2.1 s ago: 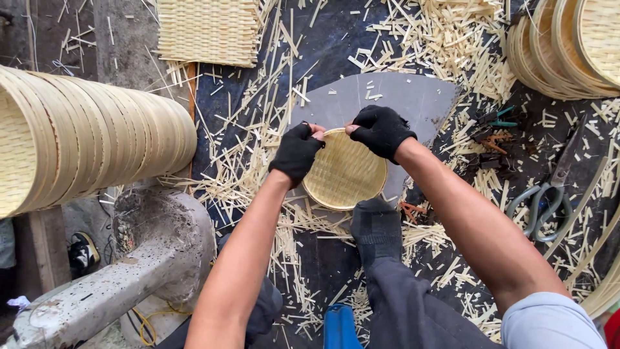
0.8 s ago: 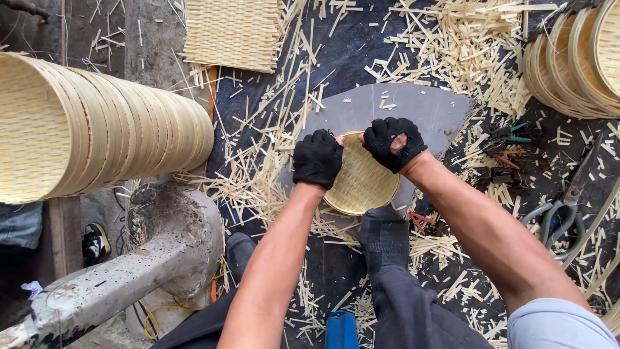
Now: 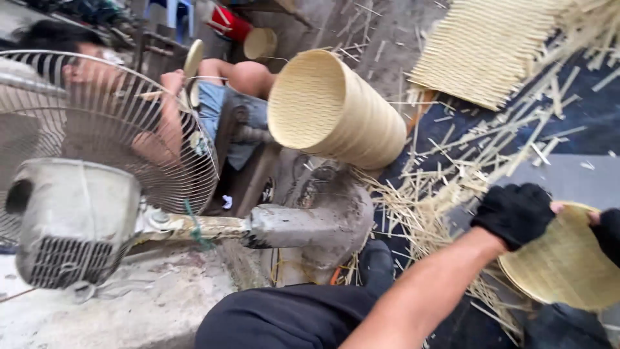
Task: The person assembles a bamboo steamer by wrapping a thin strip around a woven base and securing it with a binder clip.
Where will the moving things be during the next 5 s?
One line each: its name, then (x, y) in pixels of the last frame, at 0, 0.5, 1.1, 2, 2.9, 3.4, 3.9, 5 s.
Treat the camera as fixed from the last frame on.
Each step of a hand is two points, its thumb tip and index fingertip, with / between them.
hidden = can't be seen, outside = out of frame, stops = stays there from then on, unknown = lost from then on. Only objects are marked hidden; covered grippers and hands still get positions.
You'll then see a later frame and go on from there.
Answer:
round woven bamboo tray: (562, 257) (539, 250) (495, 223) outside outside outside outside outside
round woven bamboo tray: (306, 100) (306, 100) hidden hidden hidden hidden hidden (301, 118)
left hand: (558, 211)/(537, 206) (516, 205)/(515, 206) (443, 188)/(449, 182) (463, 273)/(454, 221) (464, 273)/(454, 221) (467, 274)/(461, 219) (470, 269)/(458, 211) (290, 73)/(298, 52)

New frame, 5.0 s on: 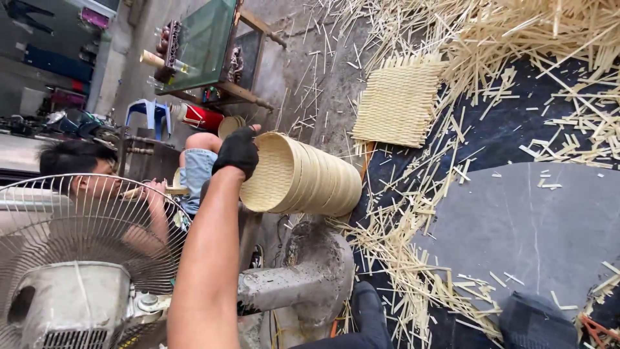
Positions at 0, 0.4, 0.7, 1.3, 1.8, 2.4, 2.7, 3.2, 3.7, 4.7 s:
round woven bamboo tray: (266, 173) (263, 171) (304, 187) (433, 251) (447, 262) (465, 257) (470, 261) (472, 257) (468, 258) (466, 257)
thin bamboo strip: hidden hidden hidden hidden outside outside (549, 240) (533, 228) (488, 220) (477, 218)
left hand: (253, 142)/(256, 125) (241, 131)/(249, 128) (274, 141)/(281, 133) (402, 217)/(411, 210) (423, 222)/(423, 215) (441, 220)/(442, 220) (447, 223)/(452, 221) (453, 221)/(453, 218) stops

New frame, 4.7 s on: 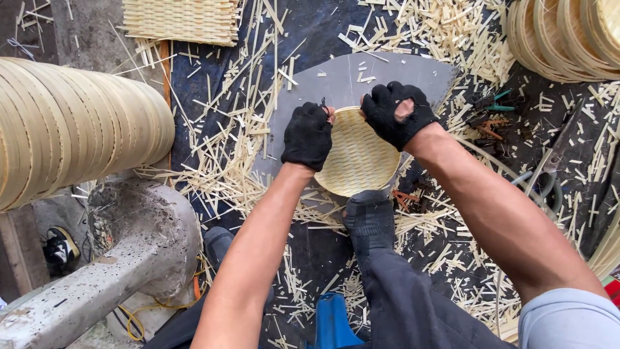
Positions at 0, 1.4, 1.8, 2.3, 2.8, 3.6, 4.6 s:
round woven bamboo tray: (355, 152) (355, 157) (349, 157) (348, 157) (346, 153) (345, 155) (340, 154)
thin bamboo strip: (358, 108) (407, 134) (394, 159) (393, 168) (357, 109) (361, 113) (364, 116)
black binder clip: hidden (468, 104) (336, 108) (330, 116) hidden hidden hidden
left hand: (333, 118)/(332, 112) (333, 120)/(330, 118) (329, 122)/(327, 120) (330, 121)/(328, 119) (330, 128)/(317, 107) (331, 120)/(329, 116) (328, 120)/(327, 112)
right hand: (366, 113)/(370, 106) (466, 106)/(470, 105) (344, 114)/(340, 99) (347, 118)/(342, 114) (376, 113)/(372, 108) (373, 119)/(379, 121) (377, 133)/(380, 130)

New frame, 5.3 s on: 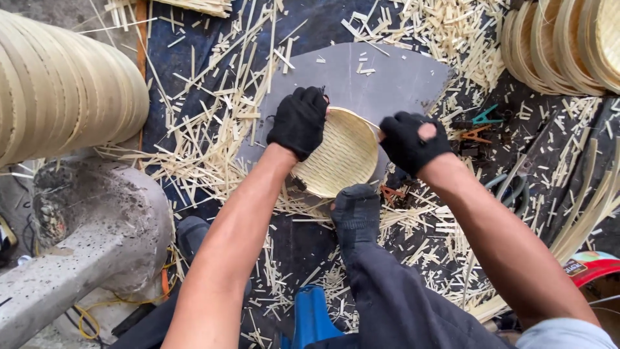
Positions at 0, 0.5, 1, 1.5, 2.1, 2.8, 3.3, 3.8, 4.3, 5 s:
round woven bamboo tray: (334, 152) (336, 154) (325, 156) (328, 152) (340, 146) (337, 146) (339, 150) (349, 147) stops
thin bamboo strip: (363, 118) (345, 112) (353, 122) (347, 111) (334, 100) (349, 101) (333, 107) (333, 105) (346, 99) (348, 101)
black binder clip: (298, 183) (323, 196) (321, 200) (342, 194) (378, 166) (376, 162) (373, 145) (370, 127) (366, 106) hidden
left hand: (325, 113)/(322, 105) (311, 122)/(306, 117) (328, 116)/(328, 108) (320, 115)/(318, 108) (321, 109)/(312, 100) (320, 111)/(315, 104) (321, 109)/(316, 102) (318, 112)/(314, 105) (325, 111)/(325, 103) (323, 111)/(329, 101)
right hand: (375, 136)/(377, 135) (363, 125)/(365, 123) (363, 139)/(366, 136) (363, 127)/(365, 127) (351, 106)/(354, 107) (371, 119)/(373, 122) (347, 111)/(347, 111) (350, 108)/(350, 106) (362, 120)/(371, 106) (365, 116)/(363, 99)

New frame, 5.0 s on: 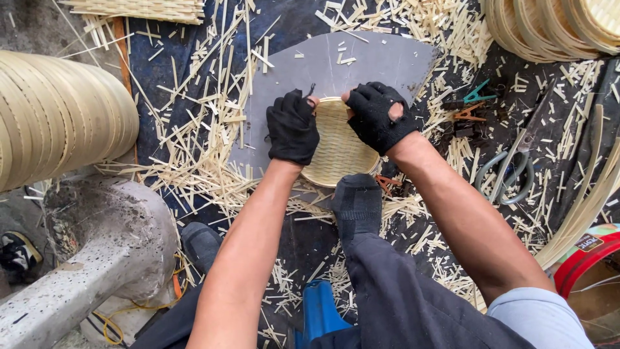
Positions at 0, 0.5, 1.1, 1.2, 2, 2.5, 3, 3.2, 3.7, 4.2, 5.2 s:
round woven bamboo tray: (336, 142) (334, 144) (332, 145) (332, 145) (334, 142) (337, 147) (349, 146) (340, 147) (361, 142) (361, 152) (353, 134)
thin bamboo strip: (331, 99) (327, 100) (332, 101) (332, 101) (320, 100) (322, 104) (322, 115) (332, 113) (359, 106) (350, 125) (357, 98)
left hand: (309, 112)/(313, 102) (311, 111)/(313, 101) (317, 106)/(309, 102) (317, 106)/(309, 102) (302, 135)/(298, 107) (311, 177)/(297, 116) (303, 140)/(302, 123) (306, 127)/(306, 114) (337, 121)/(334, 111) (346, 136)/(346, 123) (329, 124)/(327, 108)
right hand: (351, 112)/(345, 96) (341, 108)/(343, 96) (349, 116)/(357, 99) (352, 111)/(355, 103) (370, 133)/(361, 111) (376, 160)/(364, 115) (343, 114)/(340, 93) (357, 120)/(348, 110) (381, 110)/(372, 105) (366, 122)/(358, 111) (385, 114)/(374, 109)

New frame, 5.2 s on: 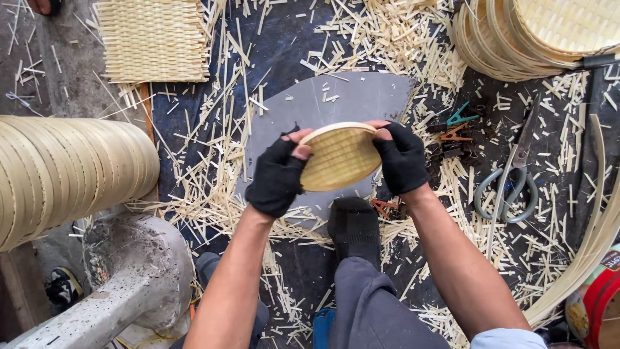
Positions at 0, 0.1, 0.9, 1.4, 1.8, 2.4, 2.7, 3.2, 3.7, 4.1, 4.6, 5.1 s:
round woven bamboo tray: (339, 157) (333, 164) (344, 181) (351, 180) (361, 180) (363, 187) (364, 183) (345, 173) (357, 197) (340, 203) (338, 207) (349, 205)
thin bamboo strip: (339, 125) (335, 133) (343, 165) (349, 161) (360, 158) (363, 166) (359, 162) (346, 124) (355, 148) (331, 160) (323, 166) (333, 164)
black binder clip: hidden hidden hidden hidden (343, 169) (359, 175) (359, 169) (303, 146) (308, 189) (303, 204) (297, 223) (343, 247)
left hand: (312, 150)/(313, 136) (308, 151)/(310, 137) (325, 171)/(328, 161) (331, 169)/(331, 157) (333, 179)/(336, 152) (343, 179)/(356, 163) (343, 171)/(350, 156) (296, 156)/(302, 145) (303, 178)/(310, 164) (308, 180)/(311, 169) (308, 180)/(310, 167) (315, 178)/(317, 159)
right hand: (367, 137)/(360, 133) (375, 138)/(366, 128) (363, 168)/(351, 161) (369, 165)/(357, 157) (384, 160)/(373, 145) (374, 172)/(372, 162) (374, 167)/(368, 155) (385, 142)/(381, 126) (379, 150)/(370, 146) (348, 163)/(345, 154) (344, 168)/(332, 161) (358, 167)/(344, 159)

